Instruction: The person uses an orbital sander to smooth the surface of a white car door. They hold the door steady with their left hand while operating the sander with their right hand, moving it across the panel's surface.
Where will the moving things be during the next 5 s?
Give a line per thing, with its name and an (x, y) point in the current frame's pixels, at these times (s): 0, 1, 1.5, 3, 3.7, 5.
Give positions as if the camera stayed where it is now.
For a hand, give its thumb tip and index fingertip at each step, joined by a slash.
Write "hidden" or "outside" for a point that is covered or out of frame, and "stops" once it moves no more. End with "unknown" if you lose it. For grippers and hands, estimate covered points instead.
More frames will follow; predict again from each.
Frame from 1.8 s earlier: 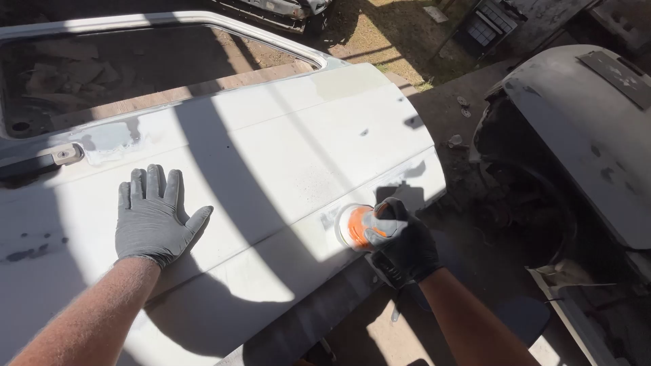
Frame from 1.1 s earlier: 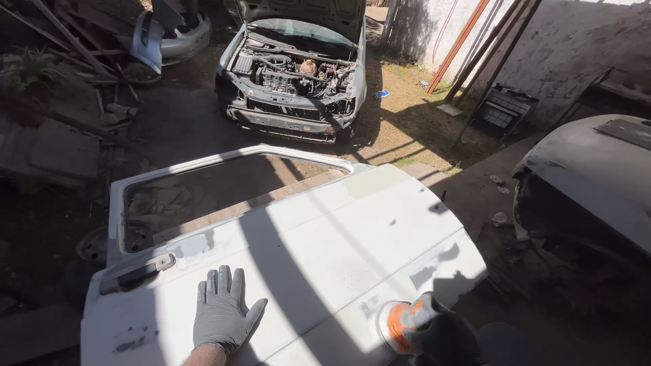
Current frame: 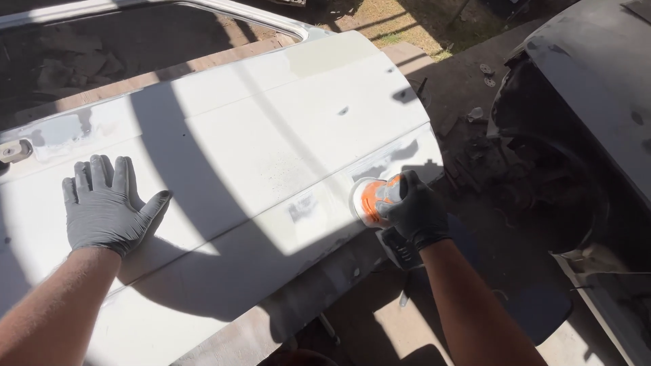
orange and black orbital sander: (384, 203) (334, 249) (356, 234) (392, 219) (329, 227) (378, 208)
left hand: (164, 193)/(120, 172) (169, 196)/(136, 159) stops
right hand: (384, 209)/(393, 190) (347, 252)/(355, 229) (358, 249)/(371, 222) (386, 228)/(404, 212) (330, 243)/(347, 217) (374, 212)/(391, 191)

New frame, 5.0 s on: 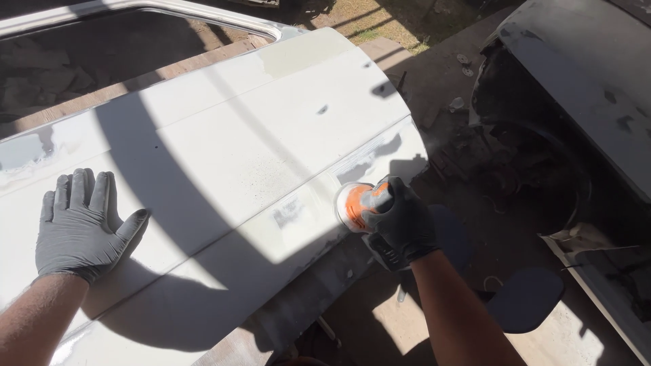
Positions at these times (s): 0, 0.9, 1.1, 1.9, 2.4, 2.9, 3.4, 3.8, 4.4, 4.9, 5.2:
orange and black orbital sander: (366, 207) (356, 227) (367, 210) (331, 244) (343, 232) (353, 221) (369, 231) (361, 236) (379, 218) (346, 227) (356, 203)
right hand: (363, 212)/(378, 189) (365, 235)/(373, 217) (368, 223)/(380, 205) (338, 257)/(345, 226) (343, 241)/(358, 214) (351, 229)/(370, 198) (372, 244)/(383, 221) (363, 240)/(370, 224) (373, 223)/(391, 204) (348, 242)/(356, 212) (355, 209)/(360, 185)

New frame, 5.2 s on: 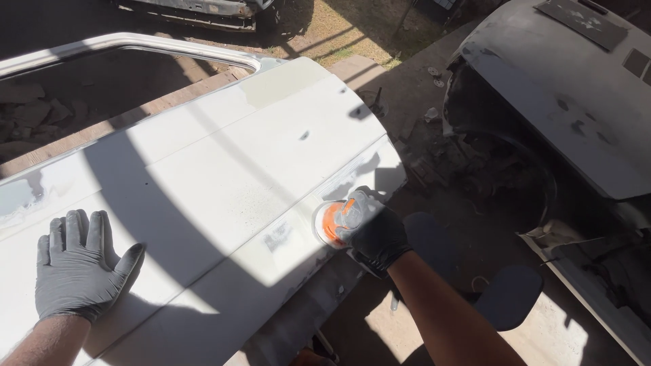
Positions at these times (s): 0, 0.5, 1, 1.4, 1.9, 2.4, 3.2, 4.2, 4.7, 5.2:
orange and black orbital sander: (342, 223) (349, 202) (345, 211) (347, 206) (342, 217) (315, 243) (317, 236) (313, 247) (329, 243) (326, 238)
right hand: (341, 229)/(344, 206) (345, 208)/(351, 187) (344, 221)/(353, 196) (344, 208)/(351, 193) (350, 215)/(352, 202) (324, 231)/(335, 200) (321, 224)/(330, 212) (326, 247)/(328, 224) (334, 246)/(338, 227) (325, 245)/(334, 224)

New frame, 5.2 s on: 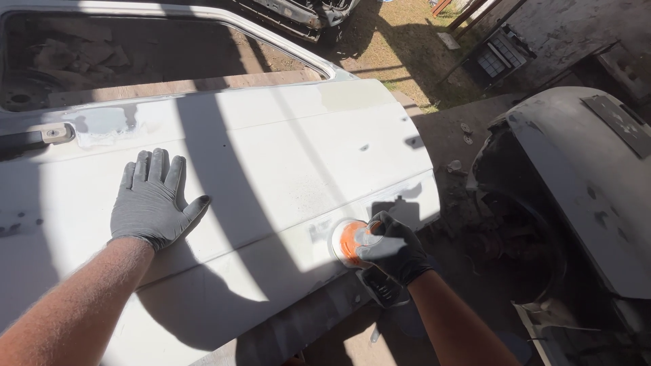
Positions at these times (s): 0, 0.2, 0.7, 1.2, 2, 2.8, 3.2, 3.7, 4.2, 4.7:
orange and black orbital sander: (362, 244) (381, 252) (352, 247) (385, 256) (372, 233) (367, 228) (362, 231) (393, 217) (364, 231) (363, 231)
right hand: (359, 251)/(373, 234) (383, 260)/(395, 240) (378, 234)/(374, 240) (385, 264)/(399, 248) (372, 233)/(377, 215) (371, 223)/(377, 224) (363, 230)/(369, 224) (393, 210)/(403, 203) (371, 222)/(374, 220) (364, 228)/(372, 223)

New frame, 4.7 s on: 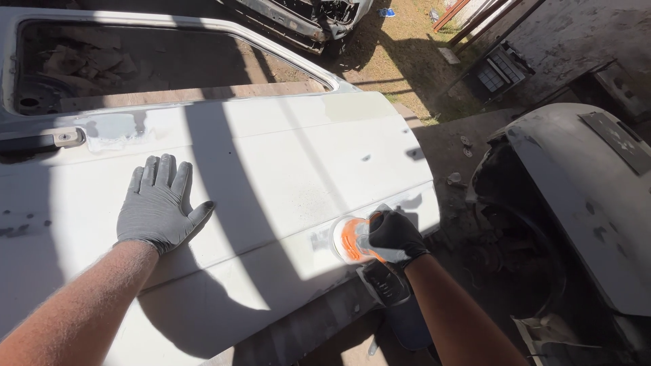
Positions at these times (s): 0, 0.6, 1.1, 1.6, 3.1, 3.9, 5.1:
orange and black orbital sander: (364, 240) (399, 228) (356, 244) (354, 244) (368, 238) (356, 247) (395, 227)
right hand: (366, 237)/(373, 232) (392, 229)/(394, 214) (361, 231)/(364, 231) (358, 246)/(364, 235) (370, 232)/(376, 222) (360, 245)/(367, 234) (397, 230)/(417, 211)

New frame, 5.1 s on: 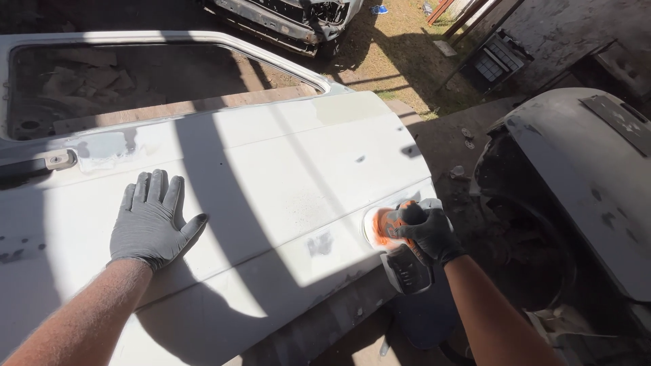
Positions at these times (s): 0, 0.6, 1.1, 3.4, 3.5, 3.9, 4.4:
orange and black orbital sander: (393, 229) (381, 232) (344, 248) (385, 232) (392, 229) (357, 243) (392, 229)
right hand: (395, 231)/(414, 211) (378, 229)/(392, 203) (359, 240)/(375, 205) (381, 228)/(402, 198) (388, 226)/(413, 205) (372, 224)/(363, 217) (387, 223)/(408, 193)

